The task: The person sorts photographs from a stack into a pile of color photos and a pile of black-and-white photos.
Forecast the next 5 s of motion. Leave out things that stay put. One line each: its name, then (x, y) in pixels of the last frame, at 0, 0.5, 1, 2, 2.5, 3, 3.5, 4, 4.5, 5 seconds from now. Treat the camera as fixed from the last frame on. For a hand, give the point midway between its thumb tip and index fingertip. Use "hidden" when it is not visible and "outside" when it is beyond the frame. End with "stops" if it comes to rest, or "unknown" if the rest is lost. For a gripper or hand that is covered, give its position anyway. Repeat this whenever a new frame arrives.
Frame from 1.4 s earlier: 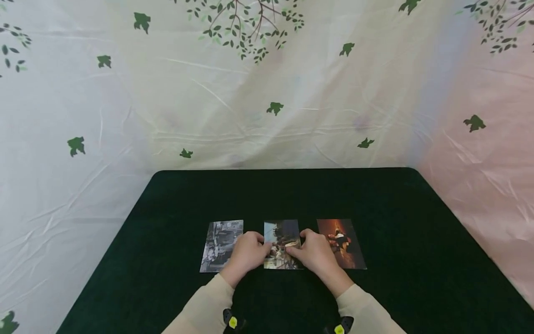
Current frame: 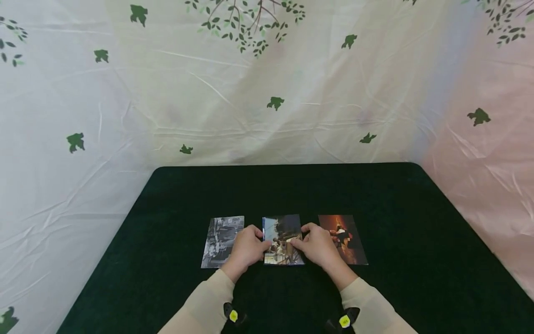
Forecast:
color photo of an outdoor scene: (283, 239) (282, 233) (286, 231) (347, 239) (343, 239) (342, 242) (343, 244) (343, 247) (344, 248) (350, 250)
left hand: (267, 240) (264, 234) (269, 231) (327, 238) (325, 237) (325, 238) (325, 240) (324, 239) (324, 239) (290, 225)
right hand: (297, 235) (299, 227) (303, 223) (362, 227) (357, 230) (357, 233) (358, 236) (358, 236) (357, 236) (348, 230)

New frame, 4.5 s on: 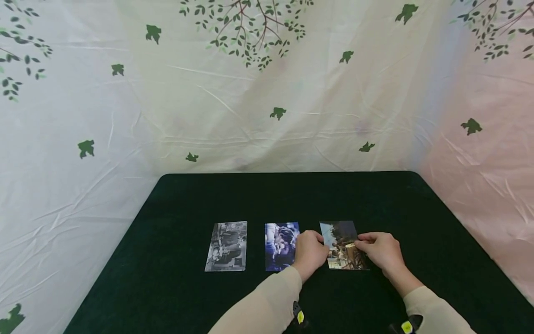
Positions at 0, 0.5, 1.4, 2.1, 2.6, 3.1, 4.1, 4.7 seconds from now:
blue-purple color photo: (282, 247) (282, 247) (285, 244) (288, 234) (295, 225) (297, 227) (324, 229) (345, 237)
left hand: (326, 243) (292, 229) (270, 238) (270, 229) (273, 224) (275, 227) (303, 226) (327, 230)
right hand: (358, 240) (349, 234) (300, 245) (304, 234) (310, 226) (312, 227) (341, 223) (362, 230)

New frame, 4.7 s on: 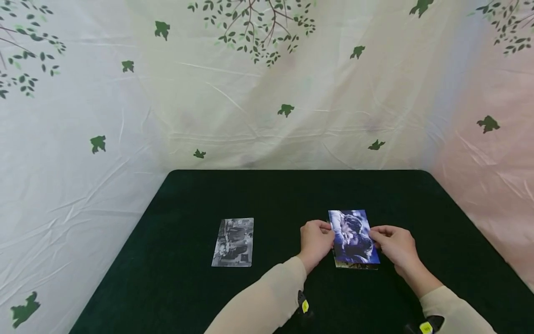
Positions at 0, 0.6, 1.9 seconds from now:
right hand: (370, 230) (368, 237) (366, 241)

